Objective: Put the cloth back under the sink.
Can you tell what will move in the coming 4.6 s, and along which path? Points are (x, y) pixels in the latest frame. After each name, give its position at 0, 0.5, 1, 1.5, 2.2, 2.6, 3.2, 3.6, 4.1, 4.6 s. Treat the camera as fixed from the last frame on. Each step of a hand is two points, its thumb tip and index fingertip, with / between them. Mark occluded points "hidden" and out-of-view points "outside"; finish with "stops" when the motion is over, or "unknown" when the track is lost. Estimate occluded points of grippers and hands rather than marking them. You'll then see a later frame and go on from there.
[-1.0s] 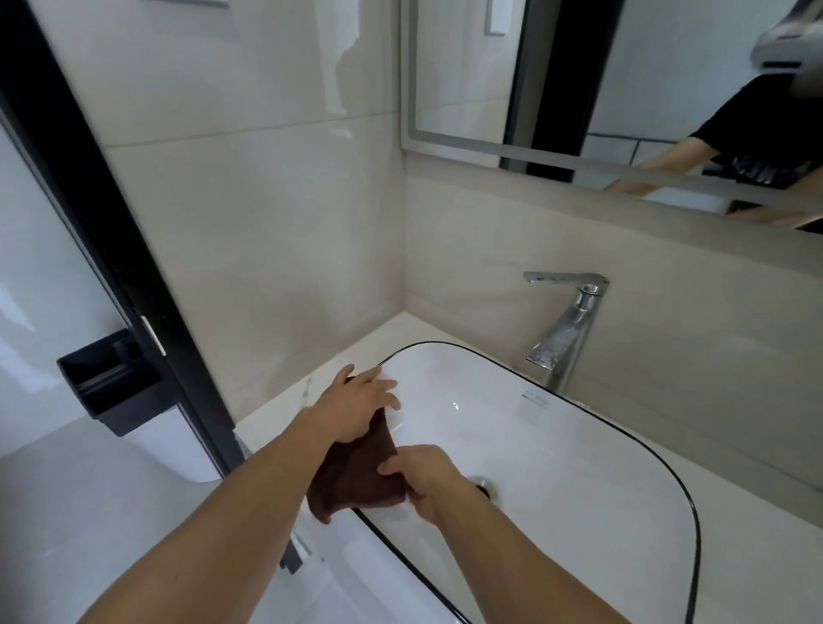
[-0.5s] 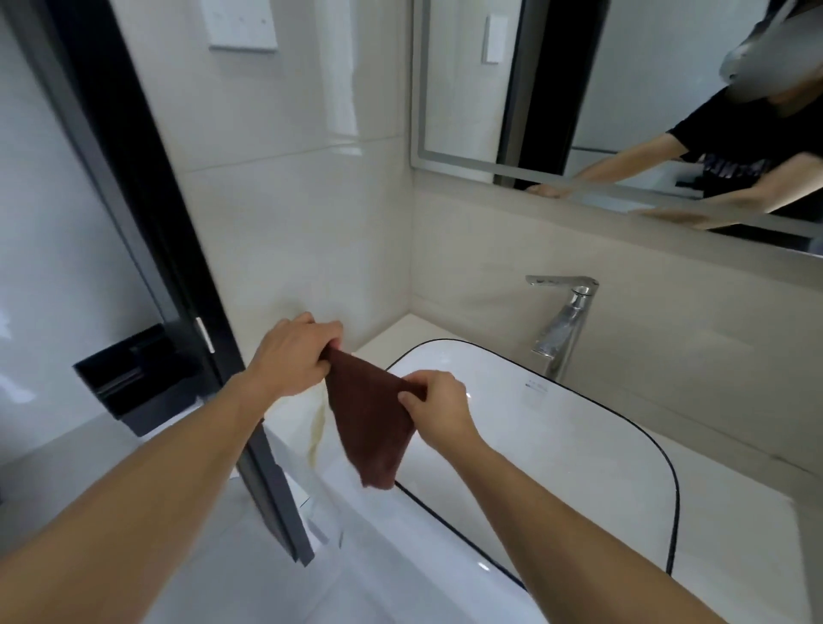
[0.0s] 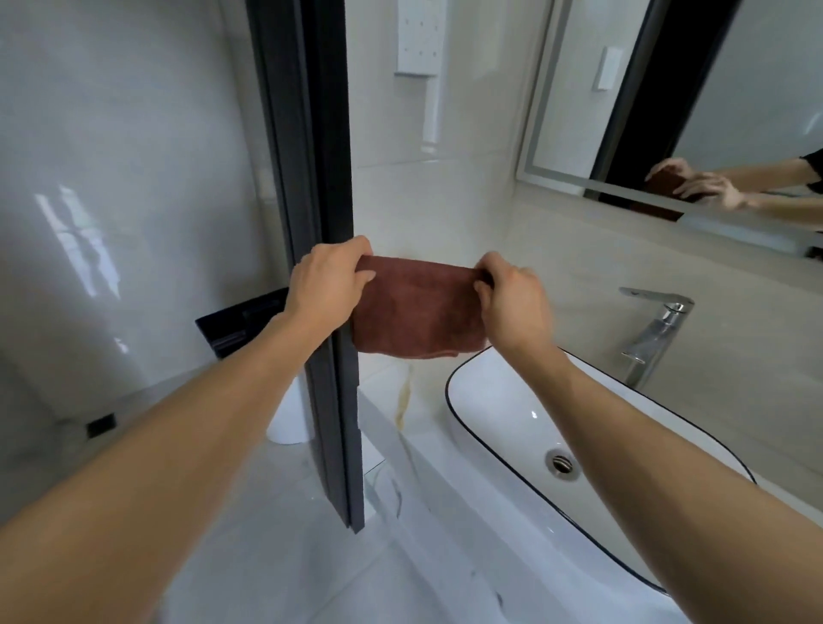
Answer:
reddish-brown cloth: (419, 308) (323, 374) (303, 465) (344, 533) (437, 557) (463, 537) (460, 542) (446, 546) (456, 541) (460, 538)
left hand: (370, 270)/(365, 261) (256, 337)/(265, 326) (241, 442)/(249, 427) (302, 496)/(310, 493) (407, 520)/(412, 522) (449, 529)/(458, 499) (434, 535)/(442, 528) (416, 519)/(427, 518) (456, 519)/(460, 495) (457, 518)/(452, 492)
right hand: (485, 280)/(482, 276) (385, 346)/(379, 340) (346, 441)/(341, 436) (382, 533)/(376, 529) (475, 575)/(465, 544) (477, 563)/(484, 538) (474, 570)/(473, 562) (466, 559)/(465, 555) (460, 540)/(483, 522) (459, 541)/(492, 528)

